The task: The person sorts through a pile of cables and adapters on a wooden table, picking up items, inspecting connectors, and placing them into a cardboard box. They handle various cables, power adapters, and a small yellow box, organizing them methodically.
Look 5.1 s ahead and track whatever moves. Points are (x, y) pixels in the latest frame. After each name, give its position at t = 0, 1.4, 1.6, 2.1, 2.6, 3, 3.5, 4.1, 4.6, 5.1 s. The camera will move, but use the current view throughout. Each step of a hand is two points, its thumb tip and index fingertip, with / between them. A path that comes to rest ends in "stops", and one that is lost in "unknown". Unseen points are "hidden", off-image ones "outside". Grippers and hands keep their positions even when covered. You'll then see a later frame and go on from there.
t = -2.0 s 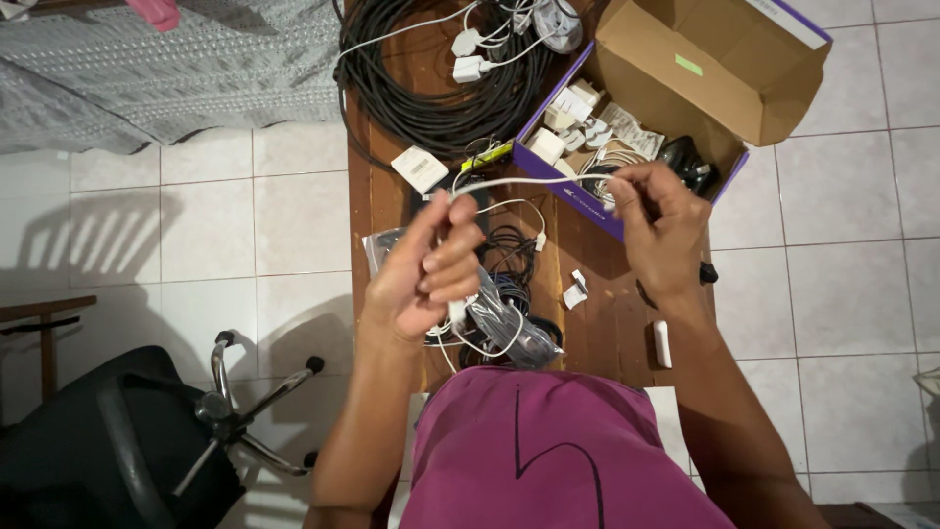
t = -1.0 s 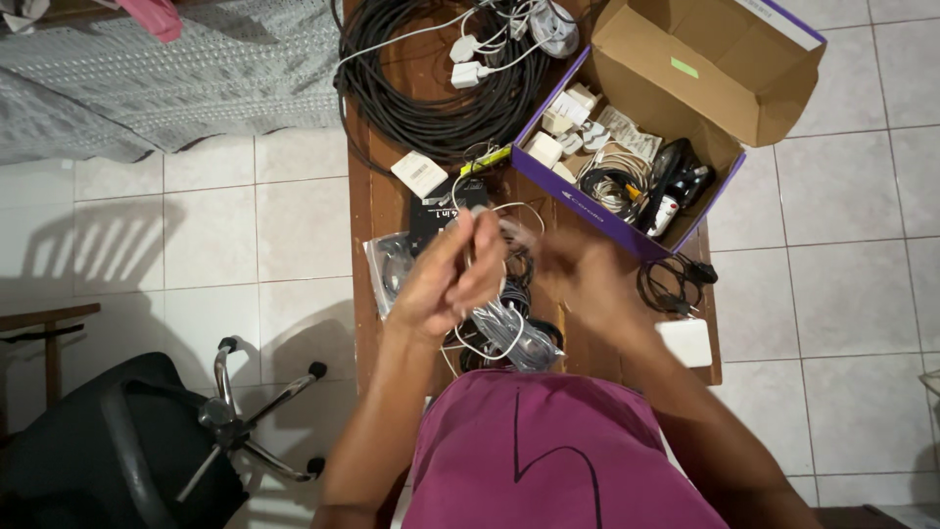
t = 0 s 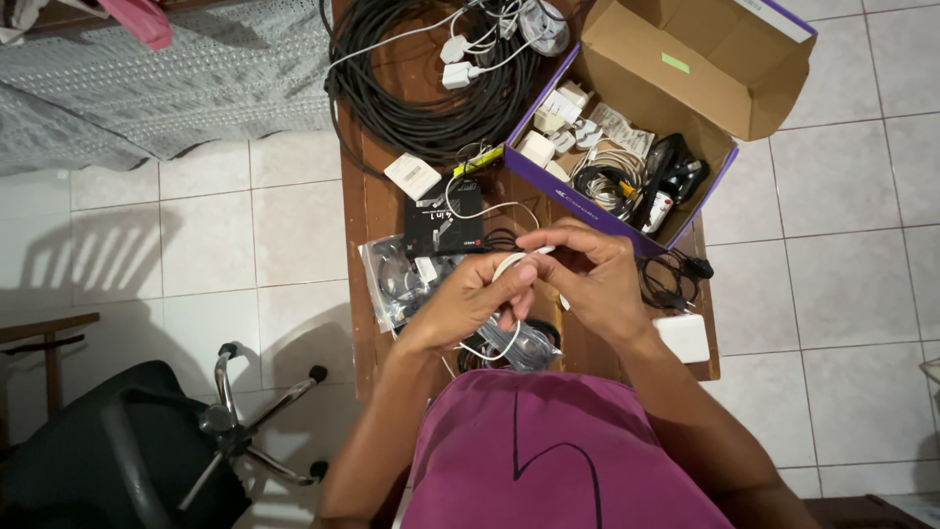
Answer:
white charging cable: (515, 263) (607, 173) (606, 174) (596, 160) (605, 174) stops
off-white USB cable: (483, 212) (483, 212) (483, 212) (483, 212) (476, 202) (470, 235) (480, 251) (507, 249) (540, 206) (434, 279)
left hand: (528, 266)/(536, 289) (584, 173)/(581, 147) (574, 183)/(569, 156) (477, 223)/(474, 204) (444, 197)/(431, 191) (444, 203)/(457, 207) (465, 255)/(485, 268) (478, 261)/(486, 289) (406, 233)/(438, 238) (418, 203)/(422, 162)
right hand: (528, 261)/(523, 242) (627, 170)/(628, 152) (624, 172)/(621, 156) (605, 178)/(605, 173) (588, 175)/(586, 163) (554, 234)/(549, 219) (522, 262)/(517, 246) (545, 242)/(532, 234) (662, 199)/(658, 198) (552, 368)/(529, 363)

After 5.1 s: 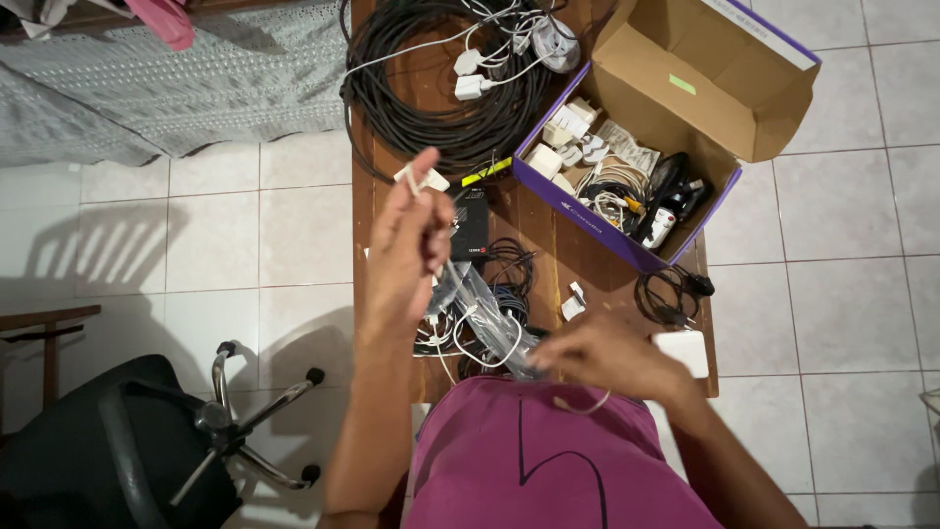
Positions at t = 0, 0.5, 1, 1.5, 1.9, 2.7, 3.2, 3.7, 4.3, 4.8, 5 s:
off-white USB cable: (441, 272) (552, 263) (481, 260) (500, 269) (482, 234) (508, 291) (525, 288) (523, 264) (523, 261) (537, 258) (537, 259)
left hand: (428, 197)/(434, 158) (509, 270)/(538, 293) (465, 238)/(503, 249) (479, 263)/(514, 290) (448, 241)/(471, 263) (505, 260)/(518, 287) (509, 270)/(512, 310) (491, 241)/(505, 276) (490, 233)/(507, 263) (498, 257)/(515, 274) (498, 253)/(511, 274)
right hand: (551, 368)/(529, 362) (621, 269)/(597, 280) (549, 299)/(534, 295) (521, 257)/(516, 233) (561, 248)/(554, 250) (519, 288)/(523, 270) (541, 271)/(544, 257) (534, 284)/(537, 246) (529, 283)/(528, 260) (561, 254)/(559, 236) (559, 258)/(560, 240)

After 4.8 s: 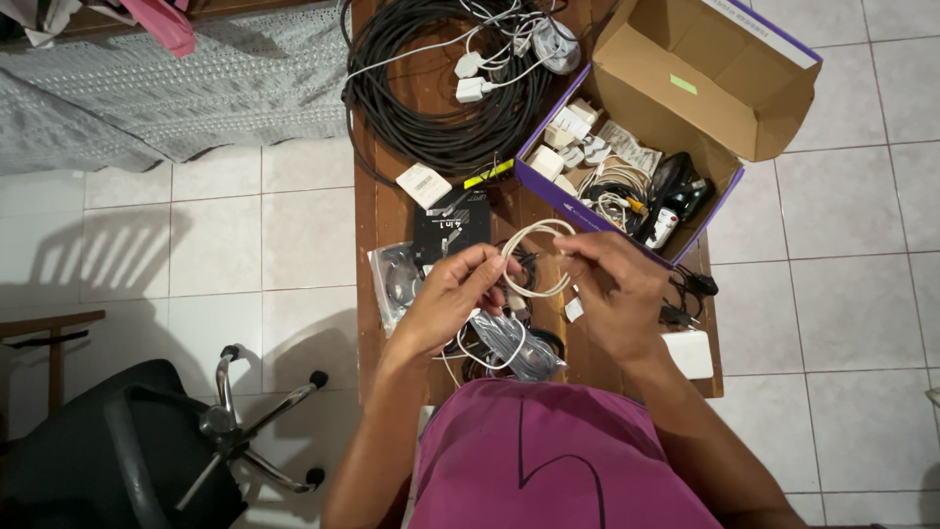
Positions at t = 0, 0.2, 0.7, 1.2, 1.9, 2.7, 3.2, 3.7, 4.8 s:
off-white USB cable: (538, 259) (537, 260) (539, 260) (532, 253) (621, 188) stops
yellow tags on a wire loop: (489, 173) (489, 173) (489, 173) (489, 173) (489, 173) (489, 173) (497, 161) (499, 288) (564, 280)
left hand: (499, 258)/(516, 276) (499, 254)/(512, 275) (513, 284)/(522, 274) (510, 261)/(502, 255) (520, 270)/(514, 247) (472, 206)/(470, 192) (477, 170)/(484, 160) (462, 248)/(472, 224) (497, 260)/(490, 236)
right hand: (561, 254)/(559, 237) (559, 258)/(560, 241) (558, 262)/(562, 242) (554, 269)/(562, 251) (650, 184)/(650, 175) (559, 196)/(553, 184) (528, 253)/(521, 241) (518, 252)/(514, 227) (556, 288)/(558, 255)

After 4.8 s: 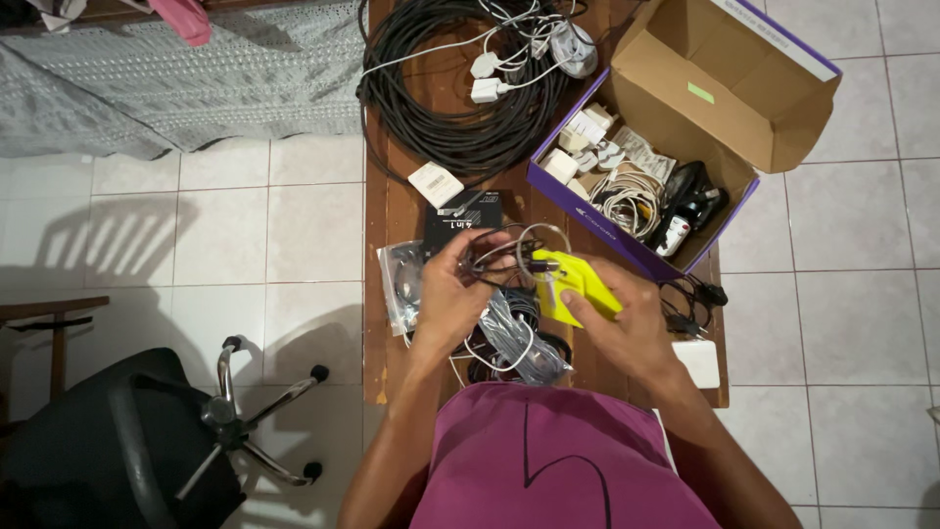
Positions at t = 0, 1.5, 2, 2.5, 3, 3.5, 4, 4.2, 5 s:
yellow tags on a wire loop: (573, 287) (635, 276) (615, 274) (611, 279) (601, 285) (606, 315) (613, 304) (614, 301) (557, 317)
left hand: (508, 264)/(502, 241) (532, 257)/(544, 243) (571, 288)/(572, 255) (556, 270)/(554, 259) (545, 262)/(542, 245) (538, 259)/(540, 241) (536, 264)/(545, 242) (535, 265)/(545, 246) (516, 252)/(525, 231)
right hand: (566, 295)/(569, 262) (638, 287)/(639, 252) (597, 302)/(612, 251) (605, 302)/(613, 244) (606, 302)/(608, 231) (633, 324)/(587, 274) (644, 313)/(593, 259) (643, 310)/(594, 257) (560, 373)/(555, 271)

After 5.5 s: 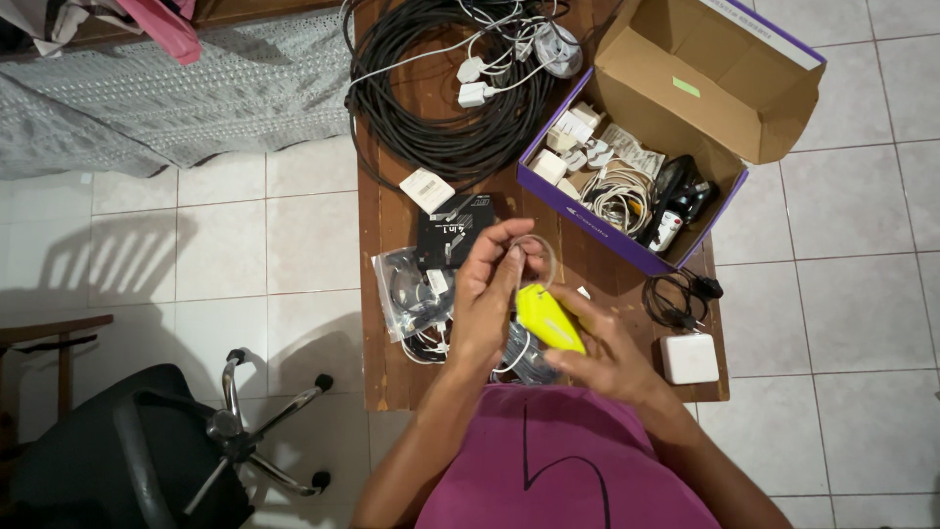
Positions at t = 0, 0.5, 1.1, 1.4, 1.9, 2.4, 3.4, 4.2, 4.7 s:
yellow tags on a wire loop: (548, 317) (548, 319) (593, 284) (641, 223) (675, 227) (666, 238) stops
left hand: (520, 250)/(528, 227) (528, 246)/(546, 252) (565, 270)/(572, 250) (588, 275)/(592, 247) (554, 277)/(558, 260) (542, 280)/(545, 262) (452, 280)/(448, 262) (526, 266)/(533, 246) (528, 255)/(537, 265)
right hand: (544, 354)/(542, 292) (553, 323)/(540, 289) (591, 293)/(585, 270) (659, 230)/(640, 211) (703, 218)/(664, 223) (685, 221)/(667, 225) (513, 268)/(509, 267) (531, 280)/(527, 277) (556, 279)/(559, 256)

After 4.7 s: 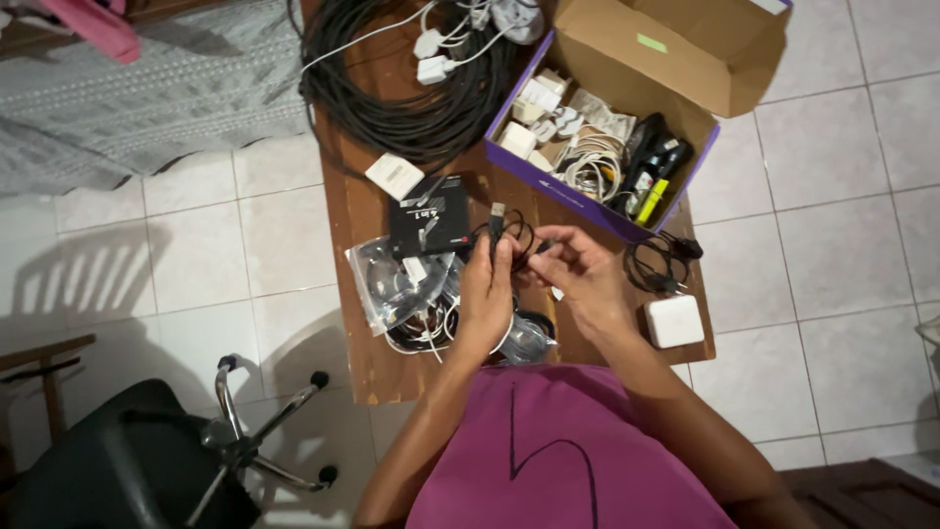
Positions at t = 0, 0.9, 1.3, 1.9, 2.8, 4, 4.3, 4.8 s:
coiled black USB cable: (507, 240) (587, 168) stops
short white USB cable: (502, 338) (502, 338) (502, 338) (478, 353) (497, 210) (580, 156) stops
left hand: (505, 239)/(517, 247) (483, 244)/(477, 232) (464, 253)/(458, 240) (429, 283)/(427, 272) (483, 263)/(495, 263) (548, 230)/(548, 219) (521, 240)/(522, 228) (393, 283)/(387, 273)
right hand: (536, 261)/(538, 236) (597, 167)/(606, 157) (599, 172)/(620, 156) (510, 320)/(503, 309) (540, 232)/(539, 230) (602, 155)/(610, 148) (621, 149)/(615, 139) (534, 227)/(530, 213)

